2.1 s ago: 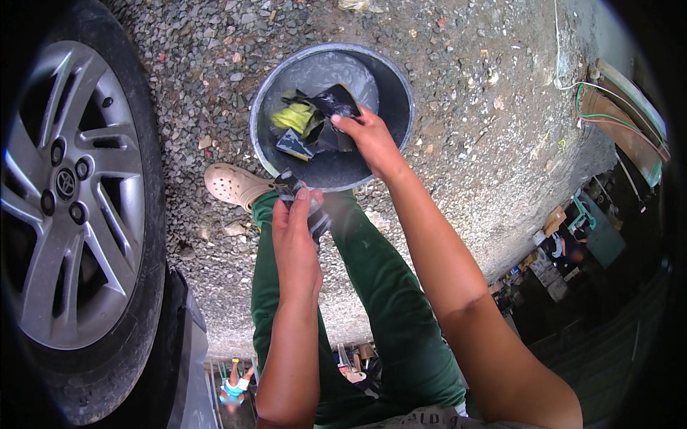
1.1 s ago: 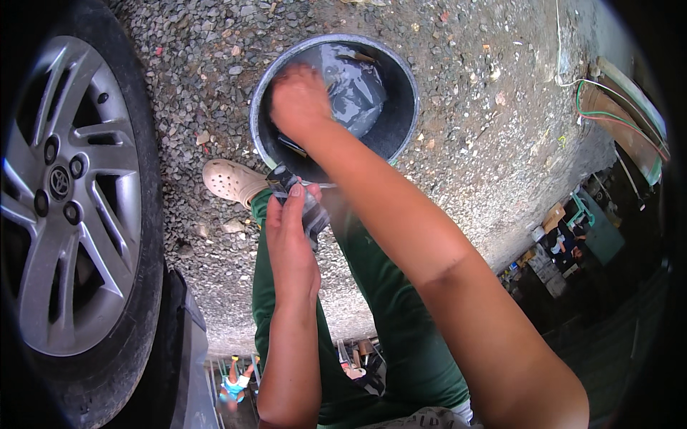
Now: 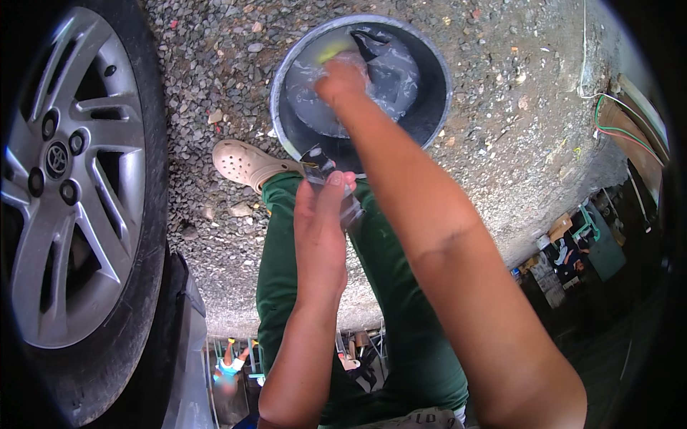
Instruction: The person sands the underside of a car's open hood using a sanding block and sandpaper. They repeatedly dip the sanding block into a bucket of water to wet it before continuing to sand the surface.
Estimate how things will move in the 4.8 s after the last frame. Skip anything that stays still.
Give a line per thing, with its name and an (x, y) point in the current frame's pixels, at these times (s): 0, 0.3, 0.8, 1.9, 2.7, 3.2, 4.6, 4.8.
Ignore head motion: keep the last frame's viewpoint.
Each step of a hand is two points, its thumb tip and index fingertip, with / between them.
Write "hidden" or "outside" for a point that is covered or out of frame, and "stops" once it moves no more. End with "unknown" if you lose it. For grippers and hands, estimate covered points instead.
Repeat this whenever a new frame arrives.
small worn black sandpaper piece: (328, 182) (327, 185) (346, 188) (334, 188) (317, 183) (311, 179) (320, 187) (270, 193)
curled black sandpaper sheet with olive backing: hidden hidden hidden hidden (318, 96) (345, 153) (353, 168) (303, 168)
yellow-green cloth: (335, 50) (351, 55) (391, 70) stops
left hand: (332, 173)/(337, 168) (332, 178)/(338, 171) (362, 187)/(369, 185) (333, 184)/(334, 176) (317, 180)/(317, 172) (342, 168)/(328, 158) (345, 189)/(335, 167) (300, 188)/(288, 171)
right hand: (316, 80)/(330, 68) (331, 84)/(333, 82) (327, 88)/(326, 94) (397, 45)/(369, 58) (327, 92)/(313, 95) (395, 181)/(380, 163) (358, 120)/(367, 118) (328, 107)/(347, 102)

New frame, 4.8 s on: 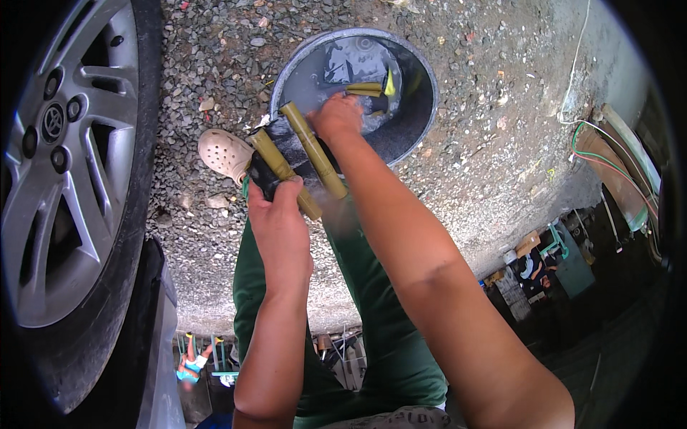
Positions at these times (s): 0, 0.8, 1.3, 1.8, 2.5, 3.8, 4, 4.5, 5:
small worn black sandpaper piece: (264, 180) (261, 172) (266, 172) (255, 173) (266, 173) (232, 178) (236, 179) (248, 181) hidden
curled black sandpaper sheet with olive backing: (298, 160) (297, 155) (302, 156) (292, 156) (301, 154) (269, 156) (274, 156) (285, 163) (344, 172)
dark sandpaper sheet with tan backing: hidden (376, 126) (402, 111) (328, 116) (328, 116) (328, 116) (328, 116) (319, 120) (331, 116)
left hand: (295, 178)/(283, 161) (292, 171)/(277, 160) (298, 170)/(282, 159) (286, 171)/(270, 160) (294, 174)/(277, 163) (264, 172)/(250, 165) (268, 175)/(252, 166) (282, 179)/(266, 168) (342, 192)/(328, 170)
right hand: (320, 106)/(339, 105) (403, 124)/(391, 115) (432, 116)/(419, 101) (366, 127)/(366, 120) (322, 63)/(336, 59) (347, 91)/(351, 96) (337, 81)/(337, 92) (316, 89)/(315, 103) (336, 94)/(323, 98)

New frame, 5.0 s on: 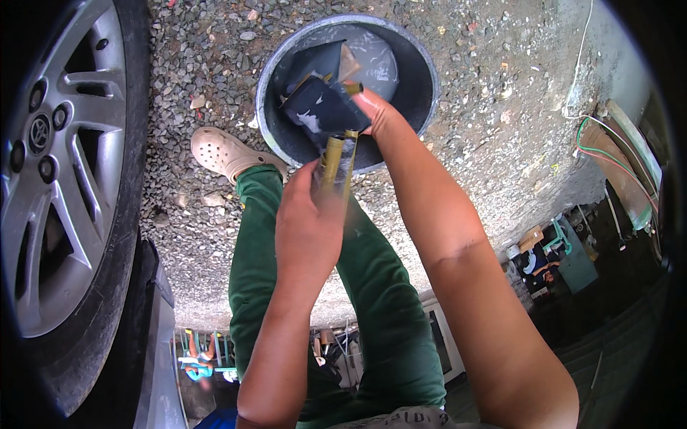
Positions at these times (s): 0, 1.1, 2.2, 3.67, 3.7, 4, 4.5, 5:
small worn black sandpaper piece: hidden (248, 176) (238, 175) (224, 173) (224, 172) (228, 170) (235, 184) (267, 219)
curled black sandpaper sheet with olive backing: (338, 169) (277, 156) (269, 154) (259, 151) (259, 151) (266, 150) (272, 154) (322, 202)
second curled black and olive sandpaper sheet: hidden (330, 72) (314, 107) (316, 106) (317, 107) (302, 113) hidden hidden
left hand: (335, 191)/(321, 167) (276, 176)/(259, 153) (266, 171)/(251, 151) (261, 169)/(227, 166) (261, 168)/(230, 162) (263, 169)/(246, 158) (250, 175)/(249, 160) (288, 220)/(291, 188)
right hand: (331, 86)/(318, 91) (319, 149)/(327, 107) (338, 109)/(335, 108) (332, 72)/(308, 88) (324, 72)/(306, 85) (282, 83)/(291, 85) (299, 96)/(311, 93) (329, 196)/(330, 142)

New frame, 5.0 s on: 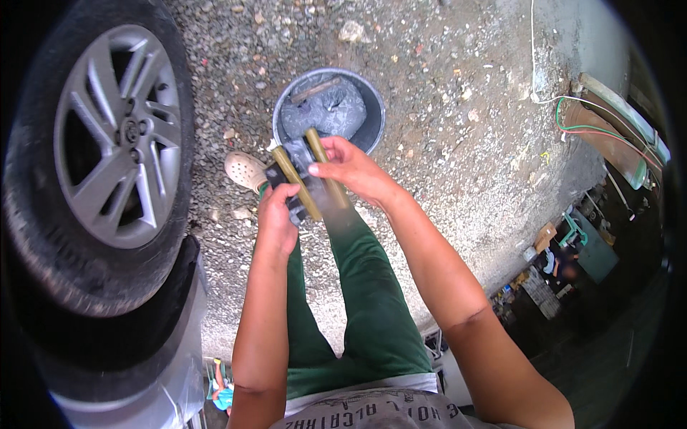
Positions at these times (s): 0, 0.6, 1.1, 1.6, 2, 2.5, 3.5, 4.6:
small worn black sandpaper piece: (281, 189) (326, 419) hidden outside (439, 335) hidden hidden hidden
curled black sandpaper sheet with olive backing: (311, 175) (431, 377) hidden hidden (618, 348) (570, 395) hidden outside
left hand: (293, 186)/(294, 172) (363, 421)/(351, 397) unknown
right hand: (311, 165)/(312, 143) (475, 347)/(495, 325) unknown

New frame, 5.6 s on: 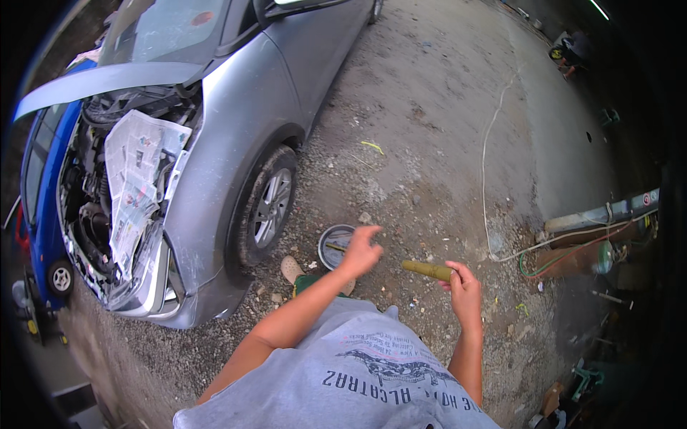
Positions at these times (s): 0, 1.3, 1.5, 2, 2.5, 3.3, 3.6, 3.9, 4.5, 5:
curled black sandpaper sheet with olive backing: (428, 270) (386, 245) (390, 247) (367, 253) (380, 251) (328, 249) (261, 242) (218, 232) (173, 192) (154, 166)
left hand: (375, 248)/(371, 229) (362, 242)/(361, 243) (364, 236)/(367, 234) (356, 249)/(359, 214) (361, 244)/(360, 240) (309, 239)/(315, 235) (242, 222)/(247, 225) (202, 211)/(207, 218) (146, 178)/(152, 177) (132, 157)/(138, 156)
right hand: (453, 272)/(446, 261) (411, 240)/(409, 234) (412, 246)/(404, 237) (403, 248)/(393, 222) (376, 255)/(371, 249) (335, 234)/(334, 241) (257, 215)/(260, 224) (216, 199)/(218, 208) (186, 177)/(191, 176) (168, 170)/(175, 167)

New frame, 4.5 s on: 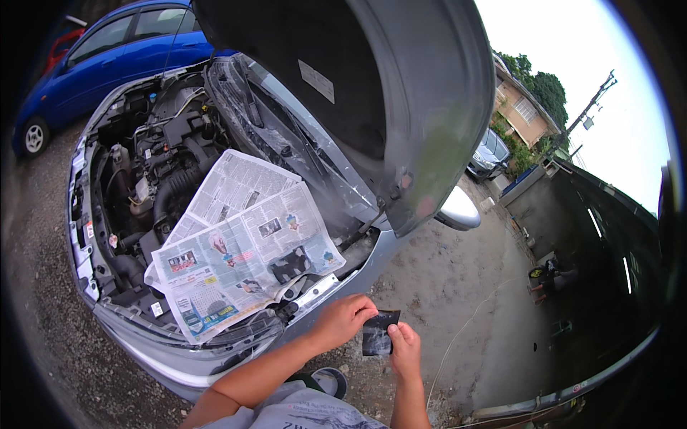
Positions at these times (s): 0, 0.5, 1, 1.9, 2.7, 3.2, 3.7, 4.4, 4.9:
curled black sandpaper sheet with olive backing: (379, 332) (391, 311) (407, 303) (431, 221) (424, 209) (435, 208) (423, 217) (443, 213) (424, 214)
left hand: (374, 311)/(371, 310) (383, 290)/(379, 290) (404, 309)/(417, 294) (434, 229)/(429, 204) (422, 220)/(426, 202) (428, 224)/(428, 200) (429, 237)/(426, 208) (429, 234)/(429, 203) (427, 230)/(425, 202)
right hand: (392, 328)/(384, 325) (397, 321)/(388, 316) (402, 327)/(395, 320) (379, 408)/(381, 408) (375, 386)/(389, 375) (521, 186)/(500, 131) (529, 180)/(511, 145) (518, 173)/(501, 158) (522, 175)/(521, 145)

